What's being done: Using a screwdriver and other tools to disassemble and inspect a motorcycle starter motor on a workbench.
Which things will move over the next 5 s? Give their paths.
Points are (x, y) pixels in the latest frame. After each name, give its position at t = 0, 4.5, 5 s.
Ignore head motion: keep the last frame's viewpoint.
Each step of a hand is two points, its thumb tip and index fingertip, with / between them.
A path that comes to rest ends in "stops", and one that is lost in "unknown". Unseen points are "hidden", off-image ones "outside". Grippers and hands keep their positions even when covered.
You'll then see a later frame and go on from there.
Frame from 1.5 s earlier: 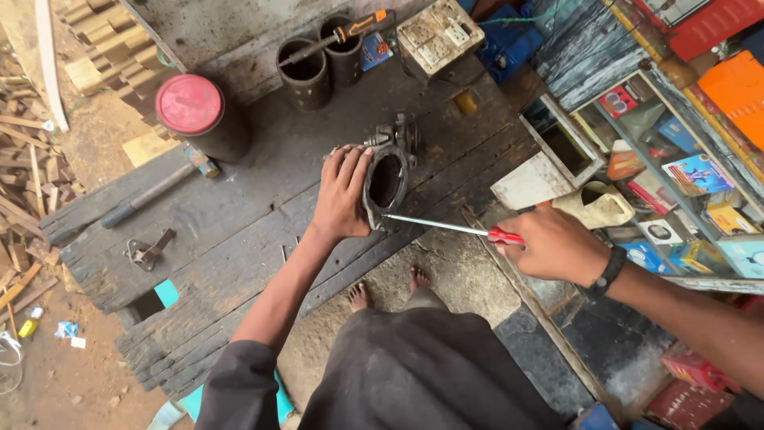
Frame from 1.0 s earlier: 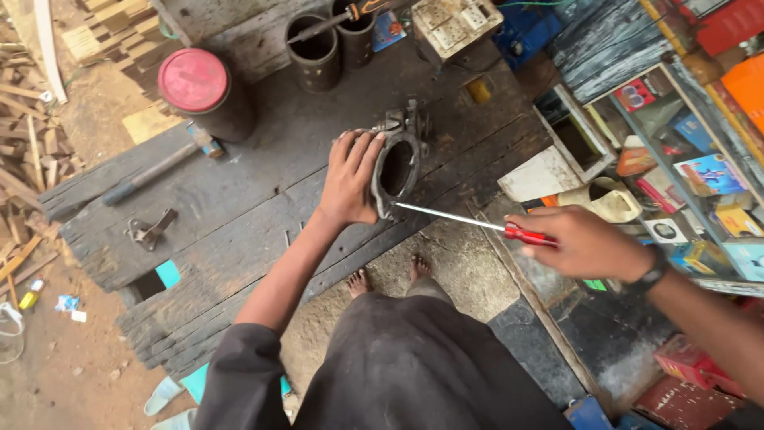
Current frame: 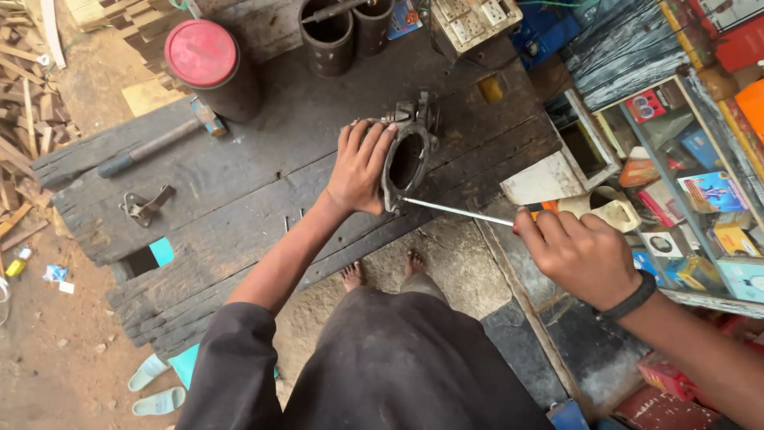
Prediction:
long red-handled screwdriver: (489, 219) (557, 235) (494, 166)
left hand: (392, 191)/(390, 125) (517, 191)/(587, 143) (419, 105)/(440, 24)
right hand: (530, 225)/(531, 210) (570, 273)/(576, 267) (527, 208)/(521, 168)

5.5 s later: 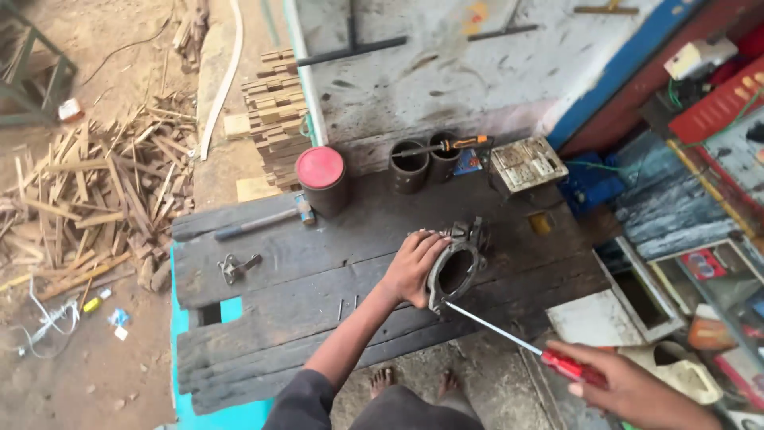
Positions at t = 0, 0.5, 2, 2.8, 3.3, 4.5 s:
long red-handled screwdriver: (528, 346) (533, 351) (526, 352) (531, 357) (525, 367) (523, 359)
right hand: (563, 387)/(547, 351) (565, 382)/(556, 358) (564, 383)/(555, 355) (584, 393)/(572, 359) (564, 398)/(546, 387) (558, 393)/(539, 378)

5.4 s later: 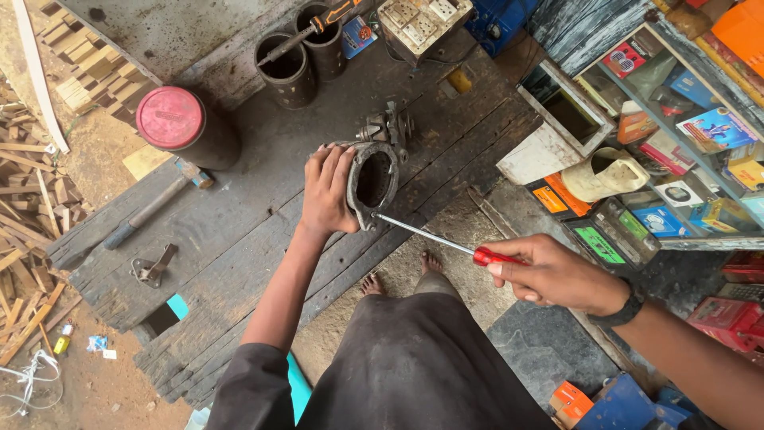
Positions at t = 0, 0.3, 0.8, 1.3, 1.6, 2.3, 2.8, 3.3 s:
left hand: (367, 203)/(349, 149) (358, 223)/(352, 144) (372, 224)/(354, 140) (369, 222)/(352, 140) (368, 222)/(351, 141) (372, 239)/(352, 142) (365, 229)/(349, 142) (366, 227)/(350, 144)
right hand: (498, 273)/(476, 253) (497, 275)/(475, 247) (495, 272)/(475, 247) (491, 274)/(473, 249) (498, 266)/(477, 247) (502, 259)/(490, 257) (503, 259)/(485, 232) (508, 253)/(491, 231)

